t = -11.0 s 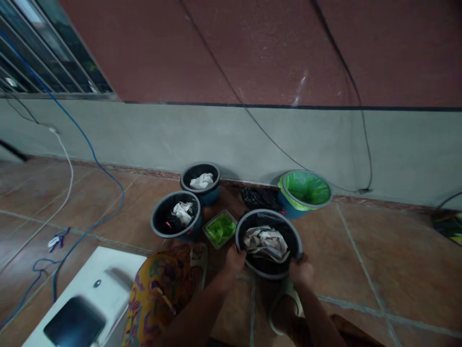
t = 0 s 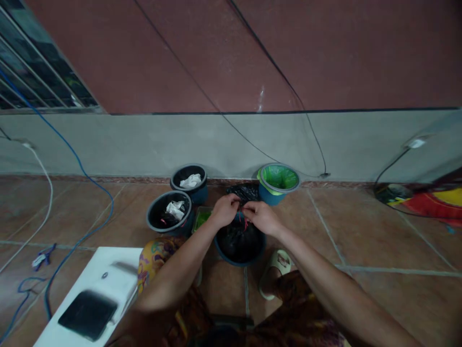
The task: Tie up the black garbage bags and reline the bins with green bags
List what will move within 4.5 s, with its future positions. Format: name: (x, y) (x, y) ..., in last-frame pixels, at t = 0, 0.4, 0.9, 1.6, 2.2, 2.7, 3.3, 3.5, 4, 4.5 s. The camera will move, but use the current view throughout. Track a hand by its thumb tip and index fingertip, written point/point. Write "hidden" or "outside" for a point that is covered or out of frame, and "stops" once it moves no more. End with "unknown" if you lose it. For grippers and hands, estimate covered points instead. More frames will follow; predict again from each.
left hand: (236, 207)/(244, 207) (232, 209)/(240, 208) (237, 208)/(246, 204) (235, 207)/(236, 216) (248, 233)/(251, 230) (248, 215)/(248, 229) (244, 218)/(245, 220) (242, 221)/(247, 222) (243, 221)/(242, 222) (228, 224)/(228, 228)
right hand: (245, 214)/(242, 219) (244, 215)/(242, 207) (240, 215)/(240, 221) (248, 201)/(250, 206) (236, 204)/(235, 205) (243, 209)/(243, 208) (246, 228)/(248, 230) (249, 221)/(247, 223) (244, 223)/(241, 223) (261, 226)/(260, 228)

